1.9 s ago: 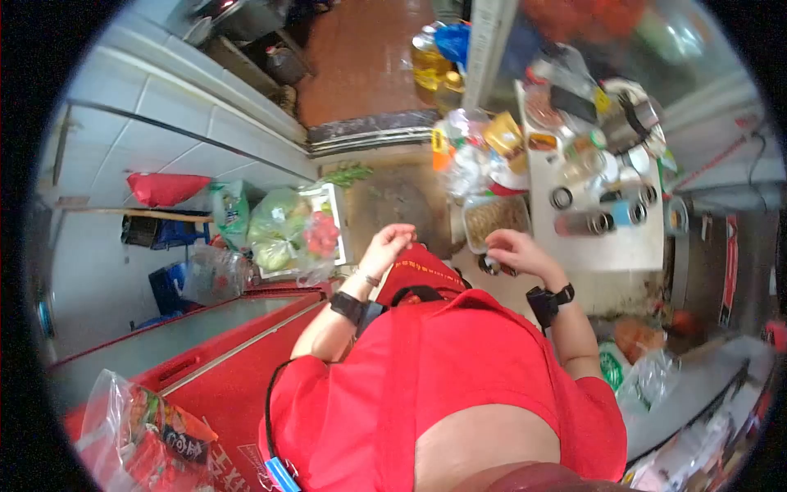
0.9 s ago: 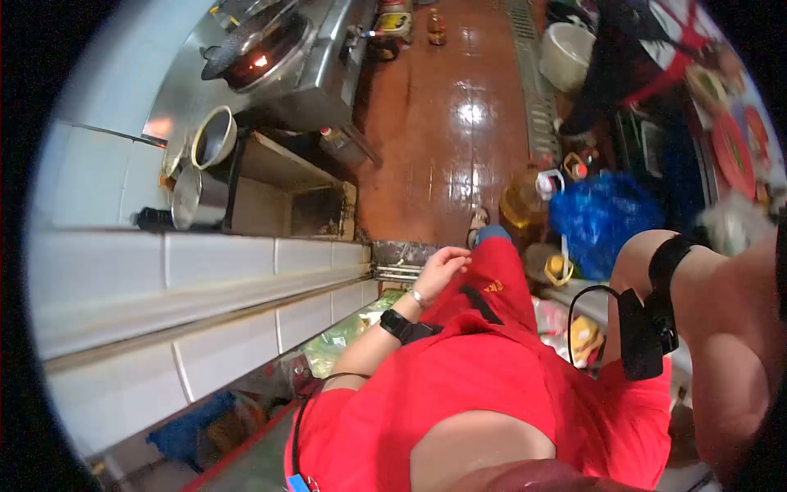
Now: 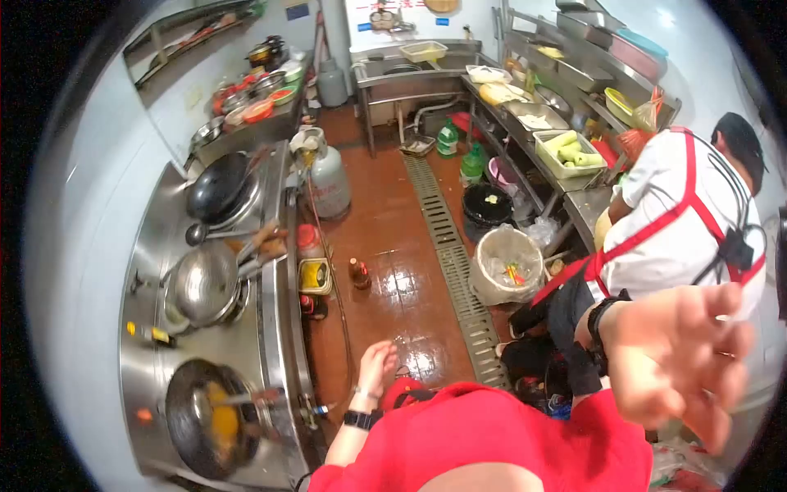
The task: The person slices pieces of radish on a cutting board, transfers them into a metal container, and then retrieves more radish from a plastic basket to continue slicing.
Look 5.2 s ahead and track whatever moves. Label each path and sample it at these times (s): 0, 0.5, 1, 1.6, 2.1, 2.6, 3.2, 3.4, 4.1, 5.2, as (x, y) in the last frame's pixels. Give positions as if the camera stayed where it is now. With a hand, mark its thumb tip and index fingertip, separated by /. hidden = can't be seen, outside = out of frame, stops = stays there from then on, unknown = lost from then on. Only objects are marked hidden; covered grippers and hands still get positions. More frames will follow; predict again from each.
cleaver with dark handle: hidden hidden (516, 104) (516, 104) (516, 104) (516, 104) (515, 96) (500, 91) (499, 96) (499, 98)
left hand: (387, 349)/(391, 344) (389, 108)/(391, 105) unknown
right hand: (687, 418)/(719, 442) (571, 65)/(575, 49) unknown

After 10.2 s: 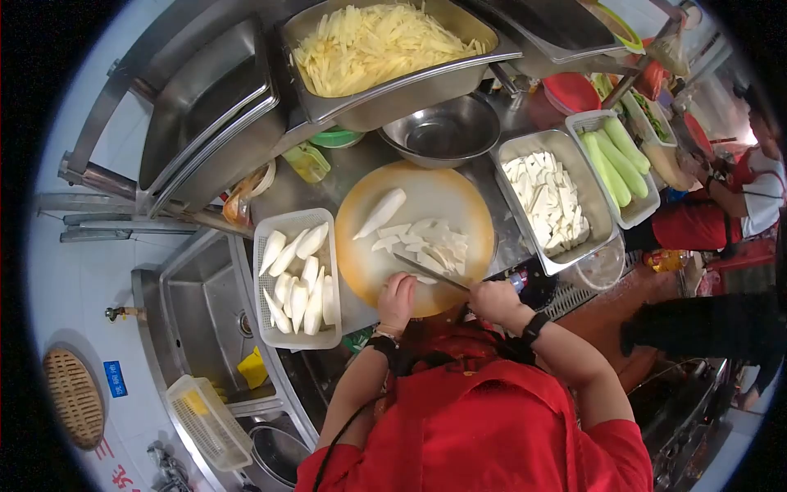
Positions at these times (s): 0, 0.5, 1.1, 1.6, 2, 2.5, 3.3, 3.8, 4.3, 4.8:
cleaver with dark handle: (433, 273) (430, 273) (427, 273) (425, 274) (425, 276) (430, 278) (458, 262) (498, 261) (458, 269) (593, 215)
pile of white radish slices: (432, 244) (432, 244) (432, 244) (432, 244) (432, 244) (432, 244) (433, 236) (438, 249) (433, 240) (568, 214)
left hand: (413, 284)/(411, 281) (412, 285)/(412, 279) (413, 286)/(413, 282) (413, 285)/(412, 281) (413, 286)/(413, 281) (412, 286)/(412, 280) (452, 263)/(456, 256) (425, 247)/(406, 228) (455, 244)/(434, 221) (574, 198)/(561, 173)
right hand: (472, 297)/(478, 296) (464, 298)/(475, 294) (462, 298)/(473, 293) (463, 298)/(473, 294) (461, 300)/(470, 294) (466, 302)/(476, 298) (493, 288)/(490, 271) (515, 289)/(509, 290) (466, 289)/(461, 292) (597, 258)/(601, 255)

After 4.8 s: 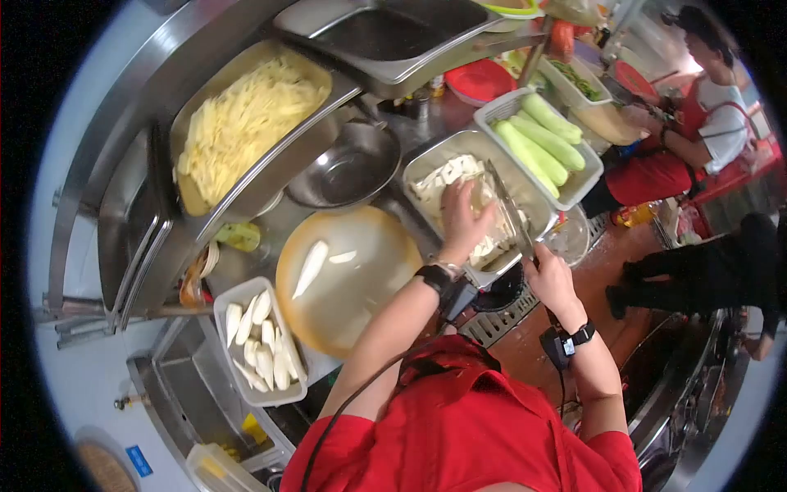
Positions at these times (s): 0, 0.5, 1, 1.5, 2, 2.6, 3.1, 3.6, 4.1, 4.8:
cleaver with dark handle: (513, 215) (531, 217) (509, 222) (520, 231) (526, 227) (540, 203) (423, 272) (406, 273) stops
pile of white radish slices: (487, 221) (473, 215) stops
plump peeled radish piece: (262, 307) (262, 307) (262, 307) (262, 307) (262, 307) (262, 307) (262, 307) (262, 303) (263, 254) (339, 277)
slender peeled radish piece: (246, 321) (246, 321) (246, 321) (246, 321) (246, 321) (246, 321) (246, 321) (242, 331) (243, 295) (320, 293)
left hand: (488, 204)/(468, 181) (347, 277)/(348, 270) (372, 321)/(364, 312) (369, 299)/(368, 295) (508, 223)/(502, 214) (448, 224)/(446, 205) (266, 304)/(247, 295) (271, 316)/(252, 299) (276, 265)/(260, 250) (246, 326)/(232, 321)
right hand: (526, 261)/(532, 255) (536, 252)/(532, 252) (517, 259)/(516, 262) (528, 269)/(525, 269) (525, 273)/(522, 264) (532, 258)/(532, 253) (463, 306)/(463, 295) (435, 309)/(437, 298) (434, 311)/(438, 302) (443, 314)/(445, 303)

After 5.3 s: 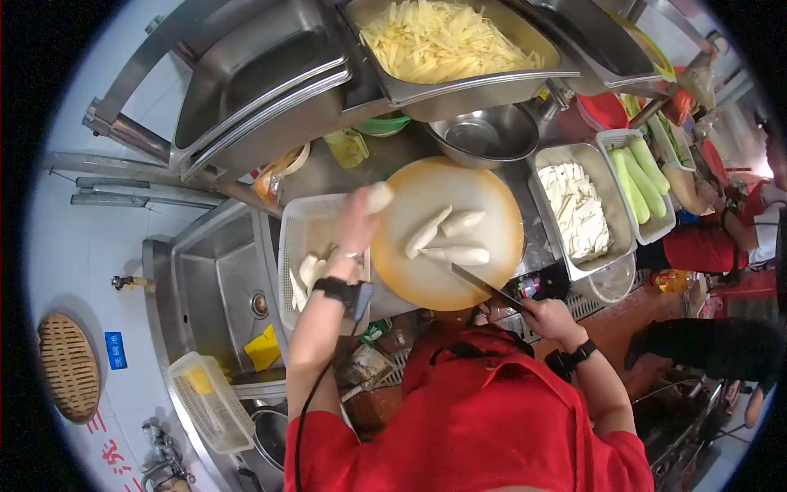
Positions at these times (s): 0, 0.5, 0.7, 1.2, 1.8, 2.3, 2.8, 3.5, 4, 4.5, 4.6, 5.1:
cleaver with dark handle: (487, 288) (532, 275) (516, 270) (475, 264) (465, 267) (479, 274) (466, 273) (509, 259) (490, 260) stops
long tapered peeled radish piece: (457, 255) (470, 252) (463, 273) (456, 267) (456, 264) (468, 263) (460, 269) (458, 262) (469, 261) stops
cone-shaped peeled radish piece: (376, 199) (432, 205) stops
left hand: (371, 215)/(363, 191) (443, 262)/(452, 245) (432, 274)/(445, 258) (415, 263)/(423, 255) (414, 263)/(420, 256) (474, 264)/(476, 248) (433, 272)/(430, 261) (439, 273)/(448, 255) (450, 278)/(457, 266) stops
right hand: (526, 316)/(525, 308) (555, 312)/(557, 307) (550, 299)/(552, 294) (527, 276)/(531, 271) (519, 284)/(516, 277) (515, 286)/(513, 279) (511, 294)/(514, 286) (538, 282)/(547, 283) (523, 287)/(528, 278) (521, 293)/(527, 283) stops

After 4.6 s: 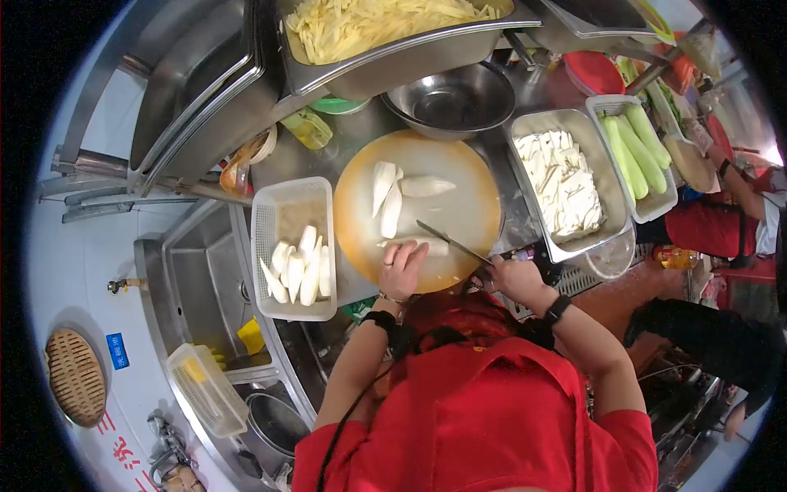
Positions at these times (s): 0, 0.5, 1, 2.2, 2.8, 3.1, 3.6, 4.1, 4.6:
cleaver with dark handle: (454, 242) (455, 241) (450, 244) (443, 246) (444, 244) (444, 244) (437, 248) (438, 247) (454, 239)
left hand: (413, 259)/(425, 247) (414, 259)/(422, 247) (414, 256)/(420, 246) (417, 256)/(420, 249) (418, 257)/(417, 249) (417, 255)/(414, 248) (416, 256)/(415, 248) (412, 255)/(412, 247) (413, 251)/(403, 237)
right hand: (494, 275)/(502, 263) (492, 277)/(500, 264) (487, 275)/(497, 267) (480, 279)/(488, 272) (480, 279)/(489, 271) (481, 276)/(490, 271) (475, 278)/(484, 278) (474, 276)/(483, 269) (489, 270)/(498, 264)

